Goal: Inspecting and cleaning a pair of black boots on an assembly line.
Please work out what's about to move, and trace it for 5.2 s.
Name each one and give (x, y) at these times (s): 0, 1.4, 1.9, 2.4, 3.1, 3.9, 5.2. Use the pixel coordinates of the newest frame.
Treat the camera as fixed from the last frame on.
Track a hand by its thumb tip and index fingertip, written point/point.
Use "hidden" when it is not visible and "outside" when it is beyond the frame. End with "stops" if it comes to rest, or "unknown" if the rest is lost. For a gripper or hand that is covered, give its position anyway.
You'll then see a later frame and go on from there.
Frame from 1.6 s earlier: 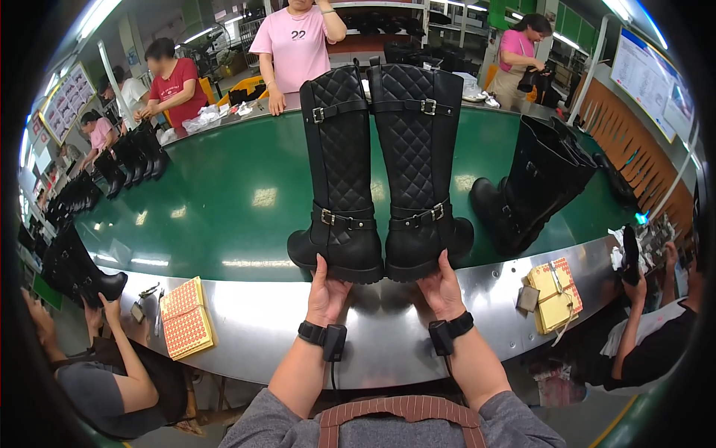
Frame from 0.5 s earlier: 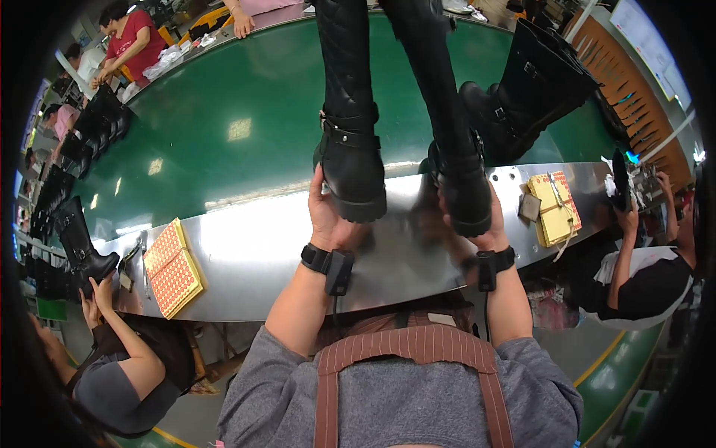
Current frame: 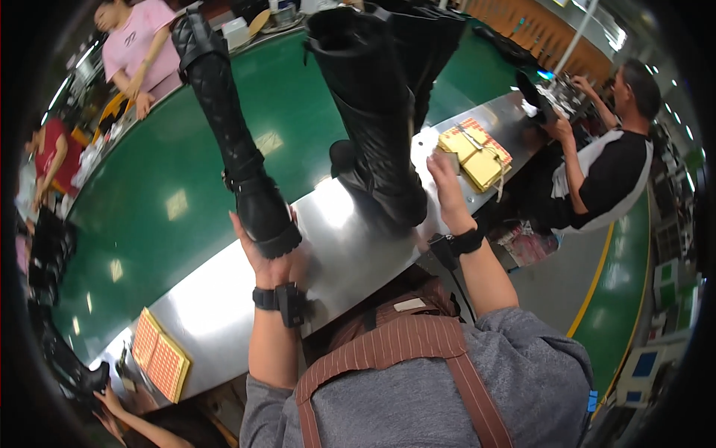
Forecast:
tall black quilted boot: (233, 146) (236, 146) (253, 168) (270, 166) (274, 151) (262, 147) (256, 168)
small brown cleaning block: (450, 162) hidden (465, 202) (286, 232) (313, 207) (244, 228) (465, 190)
left hand: (227, 215)/(262, 198) (235, 215)/(273, 199) (232, 215)/(262, 194) (235, 213)/(261, 189) (229, 216)/(243, 193) (226, 222)/(205, 233) (232, 215)/(257, 191)
right hand: (428, 161)/(430, 151) (438, 163)/(460, 150) (458, 211)/(460, 186) (291, 238)/(311, 228) (314, 205)/(333, 194) (252, 218)/(282, 211) (462, 183)/(471, 182)

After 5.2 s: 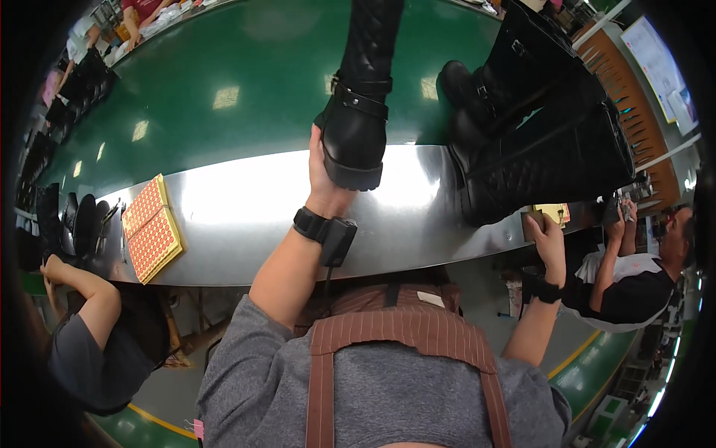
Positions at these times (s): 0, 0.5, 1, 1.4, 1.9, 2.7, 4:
tall black quilted boot: (360, 95) (367, 98) (305, 106) (260, 120) (292, 113) (345, 84) (420, 266)
tall black quilted boot: (539, 162) (539, 162) (541, 155) (506, 144) (423, 122) (408, 86) (481, 241)
small brown cleaning block: (531, 225) (528, 214) (524, 202) stops
left hand: (316, 125)/(356, 116) (321, 128)/(356, 119) (350, 210)/(280, 154) (338, 191)/(320, 176) (363, 248)/(327, 203) (292, 169)/(315, 165) (326, 159)/(360, 155)
right hand: (529, 217)/(534, 221) (504, 222)/(515, 194) (468, 209)/(486, 185) (435, 219)/(465, 187) (397, 246)/(430, 187) (469, 158)/(439, 151) (610, 234)/(613, 229)

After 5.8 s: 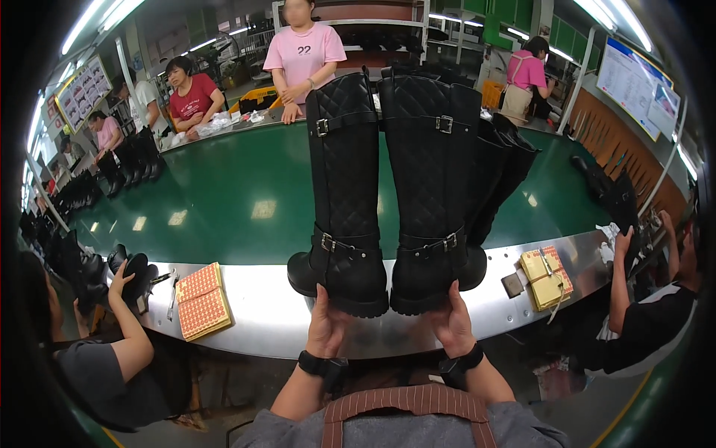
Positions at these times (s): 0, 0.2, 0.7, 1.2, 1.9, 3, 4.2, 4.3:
tall black quilted boot: (345, 202) (348, 203) (344, 217) (367, 230) (463, 259) (398, 282) (389, 134) (388, 134)
tall black quilted boot: (432, 199) (435, 198) (445, 206) (428, 215) (452, 195) (419, 207) (368, 132) (368, 132)
left hand: (318, 285)/(338, 273) (319, 287)/(339, 275) (314, 291)/(336, 272) (327, 288)/(355, 271) (343, 257)/(337, 241) (381, 305)/(374, 282) (310, 264)/(317, 262) (310, 264)/(317, 263)
right hand: (456, 281)/(435, 273) (459, 283)/(438, 273) (464, 285)/(441, 274) (420, 301)/(444, 256) (436, 298)/(434, 272) (483, 335)/(465, 287) (373, 104)/(376, 80) (373, 102)/(376, 79)

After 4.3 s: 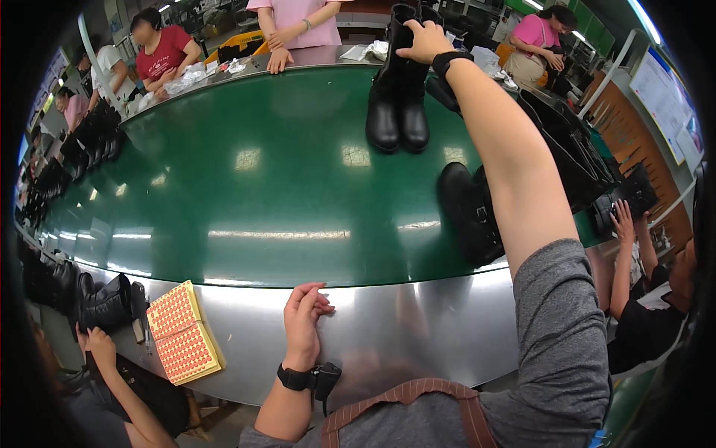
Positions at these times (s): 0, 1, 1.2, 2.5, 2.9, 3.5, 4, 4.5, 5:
tall black quilted boot: (414, 99) (525, 211) stops
tall black quilted boot: (387, 93) (453, 107) stops
tall black quilted boot: (475, 213) (475, 213) (475, 213) (425, 168) (354, 317) (433, 338) (393, 405) (452, 407) (395, 394)
tall black quilted boot: (632, 237) (632, 237) (632, 237) (567, 189) (584, 293) (595, 305) stops
left hand: (313, 289)/(321, 285) (311, 276)/(314, 273) (308, 275)/(310, 272) (442, 191)/(429, 193) (418, 379)/(405, 343) (482, 442)/(509, 425) outside outside outside

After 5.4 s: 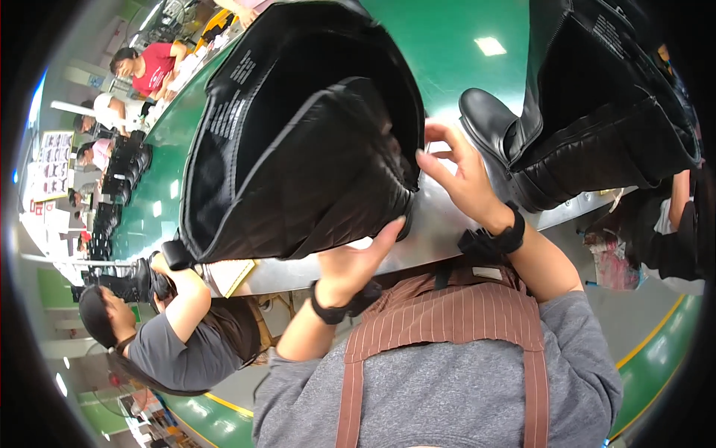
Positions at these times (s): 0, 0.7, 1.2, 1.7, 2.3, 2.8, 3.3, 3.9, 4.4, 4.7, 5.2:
tall black quilted boot: (308, 146) (299, 153) (301, 144) (291, 142) (319, 130) (325, 130) (305, 137) (286, 144) (261, 160) stops
tall black quilted boot: (587, 118) (587, 118) (587, 118) (587, 118) (587, 118) (587, 118) (587, 118) (587, 118) (580, 110) (567, 102) (599, 96)
left hand: (400, 227)/(362, 188) (398, 222)/(382, 205) (398, 219)/(379, 202) (313, 265)/(136, 302) (306, 120)/(262, 60) (306, 115)/(238, 42) (399, 209)/(374, 191) (362, 203)/(323, 195) (388, 224)/(364, 207) (482, 182)/(474, 179) (495, 146)/(492, 185)
right hand: (419, 149)/(418, 140) (405, 190)/(416, 210) (392, 135)/(408, 193) (365, 127)/(377, 170) (366, 132)/(374, 134) (346, 120)/(368, 136) (327, 80)/(366, 151) (550, 221)/(567, 215) (515, 199)/(522, 174) (508, 201)/(514, 168) (502, 204)/(505, 171)

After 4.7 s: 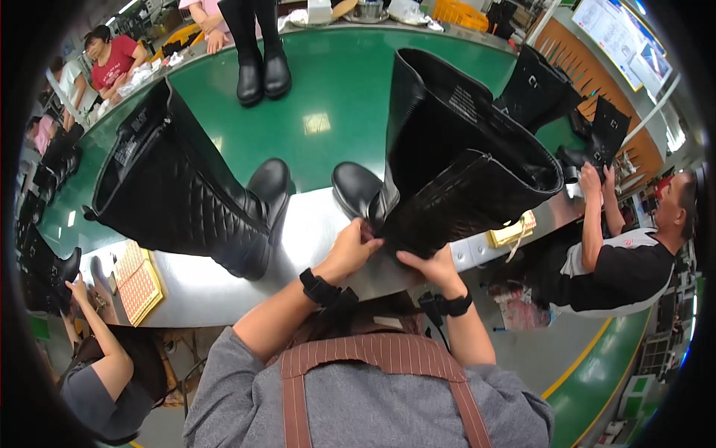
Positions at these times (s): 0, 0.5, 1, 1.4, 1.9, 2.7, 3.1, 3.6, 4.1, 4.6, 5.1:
tall black quilted boot: (188, 196) (188, 196) (188, 196) (197, 181) (236, 204) (231, 214) (199, 234) (192, 199) (189, 206) stops
tall black quilted boot: (453, 168) (454, 161) (423, 164) (420, 161) (405, 196) (399, 193) (445, 203) (458, 202) (470, 225) (472, 244) (451, 244)
left hand: (377, 239)/(370, 236) (370, 202)/(366, 232) (281, 310)/(268, 301) (268, 262)/(253, 232) (265, 230)/(294, 214) (287, 263)/(301, 234) (261, 307)/(262, 268) (275, 259)/(256, 247) (279, 291)/(254, 295) (353, 183)/(348, 220) (340, 190)/(335, 224)
right hand: (400, 255)/(407, 227) (394, 257)/(398, 229) (392, 266)/(401, 215) (380, 259)/(392, 214) (407, 226)/(378, 212) (401, 248)/(371, 233) (454, 275)/(433, 236) (427, 253)/(418, 243) (456, 272)/(436, 257) (456, 299)/(444, 255) (448, 299)/(425, 252)

